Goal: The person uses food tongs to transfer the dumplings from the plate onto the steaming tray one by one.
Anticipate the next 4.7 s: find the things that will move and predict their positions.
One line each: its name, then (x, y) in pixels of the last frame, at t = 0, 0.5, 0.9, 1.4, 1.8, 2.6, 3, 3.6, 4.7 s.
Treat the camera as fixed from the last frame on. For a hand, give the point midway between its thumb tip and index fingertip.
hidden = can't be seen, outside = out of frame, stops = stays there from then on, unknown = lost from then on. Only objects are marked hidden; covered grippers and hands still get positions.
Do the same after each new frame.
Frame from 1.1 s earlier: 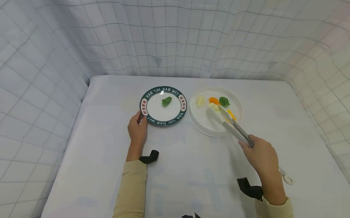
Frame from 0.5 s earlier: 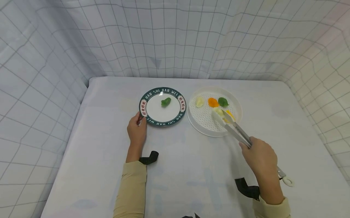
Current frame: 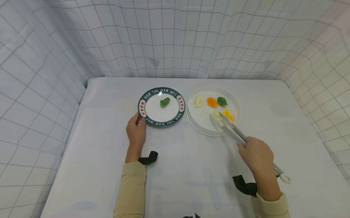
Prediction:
metal tongs with white tips: (241, 139) (240, 139) (243, 138) (222, 115) (194, 118) (194, 110) (193, 109) (198, 103) (244, 103)
green dumpling: (165, 102) (165, 102) (165, 102) (165, 102) (165, 102) (165, 102) (165, 102) (164, 94) (201, 108)
right hand: (236, 148) (236, 149) (238, 148) (219, 119) (191, 123) (190, 117) (190, 115) (195, 106) (239, 105)

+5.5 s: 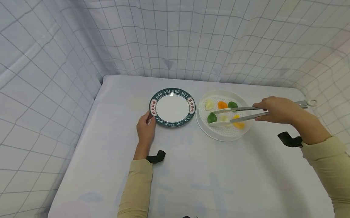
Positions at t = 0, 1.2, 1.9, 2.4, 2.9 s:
metal tongs with white tips: (255, 113) (277, 112) (270, 126) (267, 127) (268, 128)
right hand: (249, 115) (269, 118) (261, 133) stops

